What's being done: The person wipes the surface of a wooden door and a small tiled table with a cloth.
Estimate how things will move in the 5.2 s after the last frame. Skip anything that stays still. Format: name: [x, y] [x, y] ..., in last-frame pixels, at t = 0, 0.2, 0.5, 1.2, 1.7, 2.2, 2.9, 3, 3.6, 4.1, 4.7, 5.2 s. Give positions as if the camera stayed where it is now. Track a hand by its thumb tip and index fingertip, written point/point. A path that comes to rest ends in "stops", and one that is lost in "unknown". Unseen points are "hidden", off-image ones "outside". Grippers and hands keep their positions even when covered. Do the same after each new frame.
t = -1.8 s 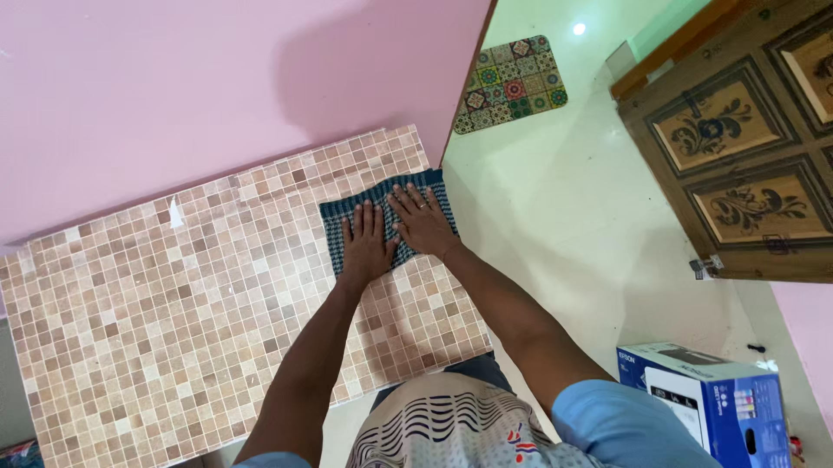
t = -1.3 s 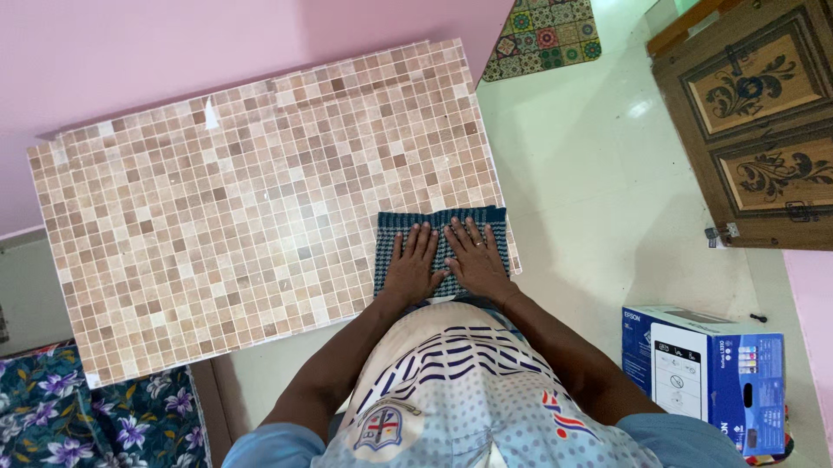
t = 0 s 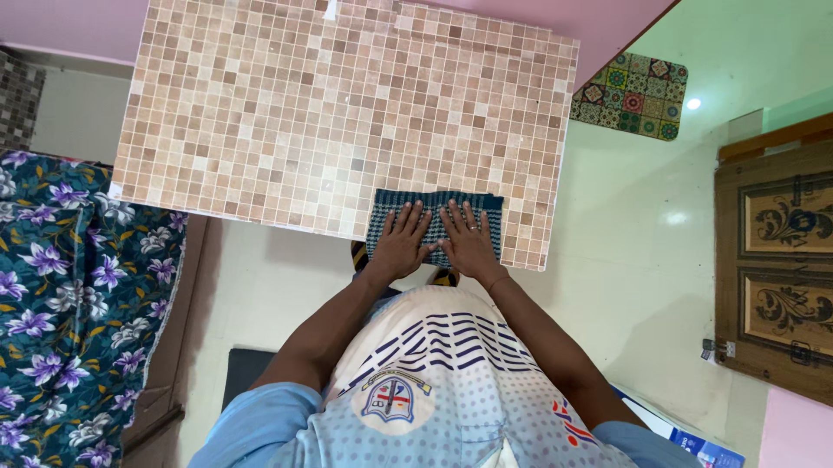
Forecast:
teal checked cloth: [435, 230] [426, 208] [413, 219] [418, 210] [452, 218] [455, 218] [438, 120] [442, 99] [436, 92] [397, 160] [375, 194] [371, 217]
left hand: [433, 244]/[428, 211] [423, 218]/[418, 186] [410, 231]/[405, 196] [416, 223]/[411, 188] [449, 229]/[442, 195] [452, 228]/[445, 194] [436, 123]/[433, 93] [438, 101]/[436, 73] [429, 94]/[430, 66] [393, 167]/[394, 138] [372, 204]/[373, 172] [367, 224]/[362, 193]
right hand: [443, 240]/[446, 209] [432, 217]/[435, 187] [418, 232]/[424, 200] [427, 222]/[432, 192] [464, 229]/[468, 201] [461, 233]/[462, 204] [442, 128]/[450, 101] [444, 106]/[454, 79] [440, 95]/[451, 71] [401, 165]/[409, 140] [382, 207]/[386, 178] [379, 229]/[381, 198]

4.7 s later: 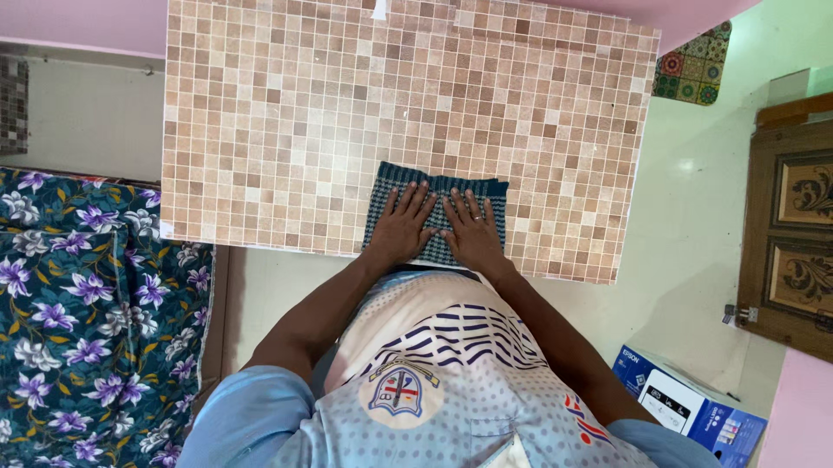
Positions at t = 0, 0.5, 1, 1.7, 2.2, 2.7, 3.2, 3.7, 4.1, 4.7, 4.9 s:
teal checked cloth: [436, 217] [433, 241] [418, 226] [343, 213] [312, 198] [329, 118] [336, 23] [292, 58] [228, 34] [219, 211] [225, 196]
left hand: [436, 230]/[433, 194] [430, 250]/[422, 217] [417, 236]/[406, 203] [338, 227]/[328, 192] [308, 211]/[296, 177] [328, 129]/[318, 95] [330, 31]/outside [283, 67]/[280, 31] [219, 40]/[212, 8] [217, 225]/[216, 189] [221, 209]/[220, 173]
right hand: [443, 231]/[445, 199] [441, 252]/[441, 220] [425, 236]/[426, 203] [351, 230]/[353, 195] [321, 206]/[323, 171] [337, 127]/[341, 94] [339, 26]/outside [297, 58]/[308, 26] [228, 39]/[238, 9] [225, 218]/[231, 187] [231, 202]/[236, 171]

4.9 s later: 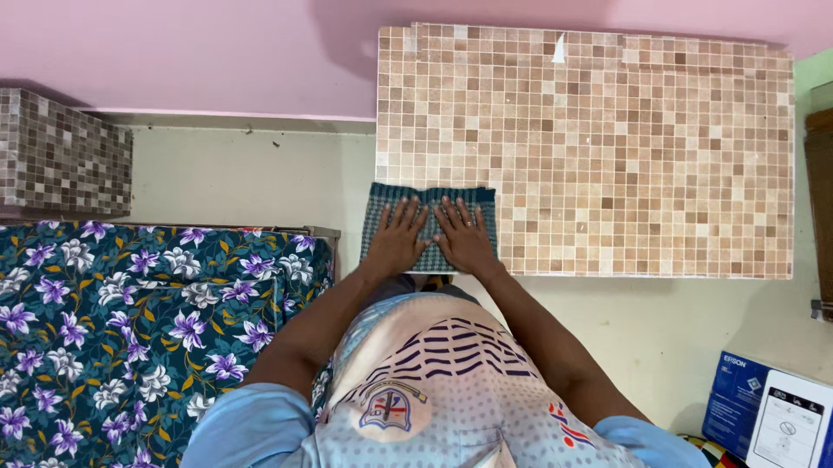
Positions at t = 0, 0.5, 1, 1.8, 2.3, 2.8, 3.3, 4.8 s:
teal checked cloth: [429, 229] [441, 246] [443, 242] [434, 229] [429, 189] [417, 207] [417, 205] [409, 132]
left hand: [429, 240]/[425, 207] [440, 267]/[432, 232] [439, 253]/[431, 221] [433, 238]/[427, 204] [422, 198]/[428, 167] [409, 212]/[424, 181] [408, 213]/[423, 182] [397, 135]/[429, 117]
right hand: [435, 233]/[436, 204] [447, 266]/[447, 235] [448, 250]/[449, 219] [442, 243]/[443, 213] [430, 200]/[441, 172] [410, 224]/[432, 199] [410, 221]/[431, 195] [388, 138]/[420, 132]

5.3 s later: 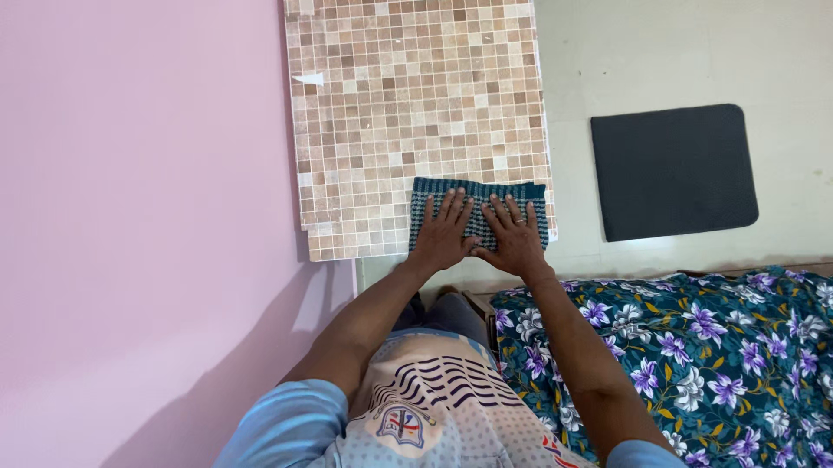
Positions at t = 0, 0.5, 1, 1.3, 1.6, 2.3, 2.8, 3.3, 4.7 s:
teal checked cloth: [478, 218] [389, 231] [462, 226] [461, 227] [462, 228] [455, 257] [446, 229] [379, 226] [396, 215]
left hand: [477, 240]/[469, 202] [397, 242]/[376, 210] [467, 239]/[454, 210] [465, 244]/[455, 215] [463, 244]/[456, 220] [461, 264]/[456, 245] [448, 246]/[449, 227] [384, 220]/[364, 213] [408, 225]/[392, 209]
right hand: [472, 253]/[483, 206] [393, 258]/[394, 213] [463, 248]/[464, 221] [458, 244]/[464, 222] [459, 245]/[467, 227] [467, 263]/[464, 259] [455, 234]/[457, 224] [387, 238]/[385, 219] [400, 230]/[408, 213]

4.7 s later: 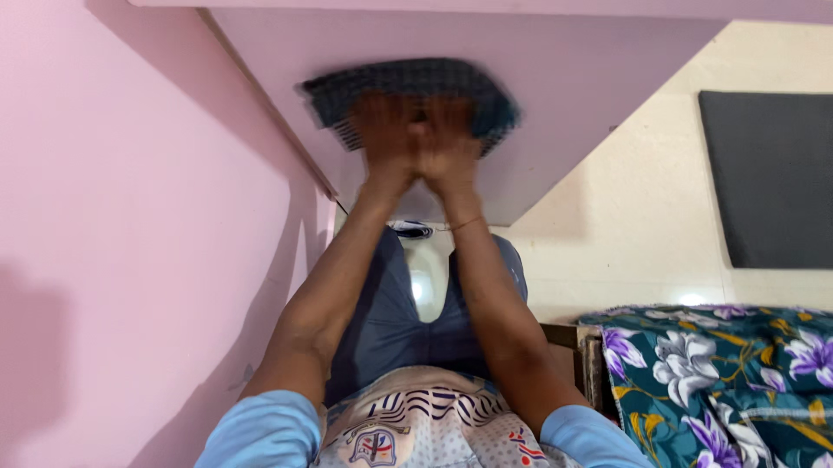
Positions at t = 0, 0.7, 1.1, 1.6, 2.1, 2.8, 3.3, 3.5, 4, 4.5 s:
teal checked cloth: [410, 101] [367, 170] [402, 212] [486, 206] [572, 83] [517, 60] [394, 57] [370, 65] [473, 55] [367, 60]
left hand: [431, 136]/[403, 95] [350, 175]/[324, 163] [382, 196]/[383, 199] [463, 208]/[460, 196] [550, 136]/[528, 80] [530, 120]/[503, 46] [395, 106]/[360, 44] [374, 122]/[330, 65] [500, 103]/[457, 16] [379, 108]/[317, 42]
right hand: [414, 125]/[433, 92] [387, 193]/[383, 174] [413, 209]/[419, 204] [523, 195]/[521, 181] [635, 69]/[670, 50] [525, 50]/[566, 13] [371, 44]/outside [351, 67]/[354, 23] [477, 41]/[544, 4] [353, 56]/[361, 10]

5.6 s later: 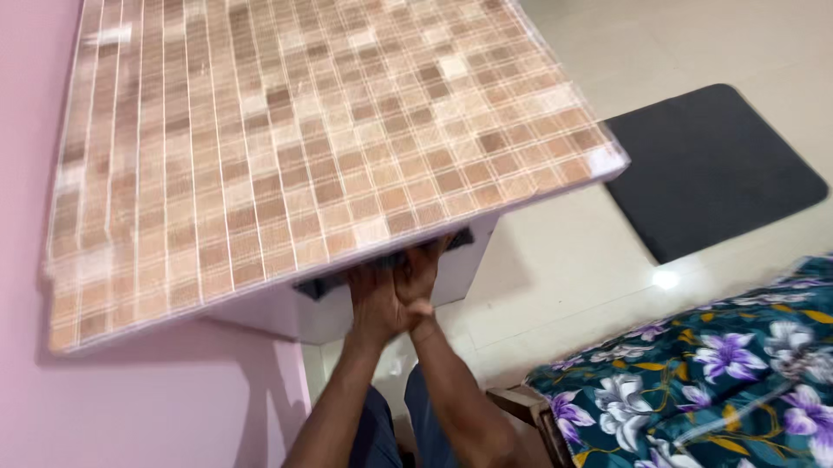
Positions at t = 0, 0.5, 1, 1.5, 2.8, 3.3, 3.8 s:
teal checked cloth: [384, 265] [458, 308] outside hidden hidden outside hidden
left hand: [431, 313]/[386, 242] [530, 422]/[485, 312] unknown
right hand: [400, 253]/[405, 230] [485, 344]/[485, 311] outside unknown

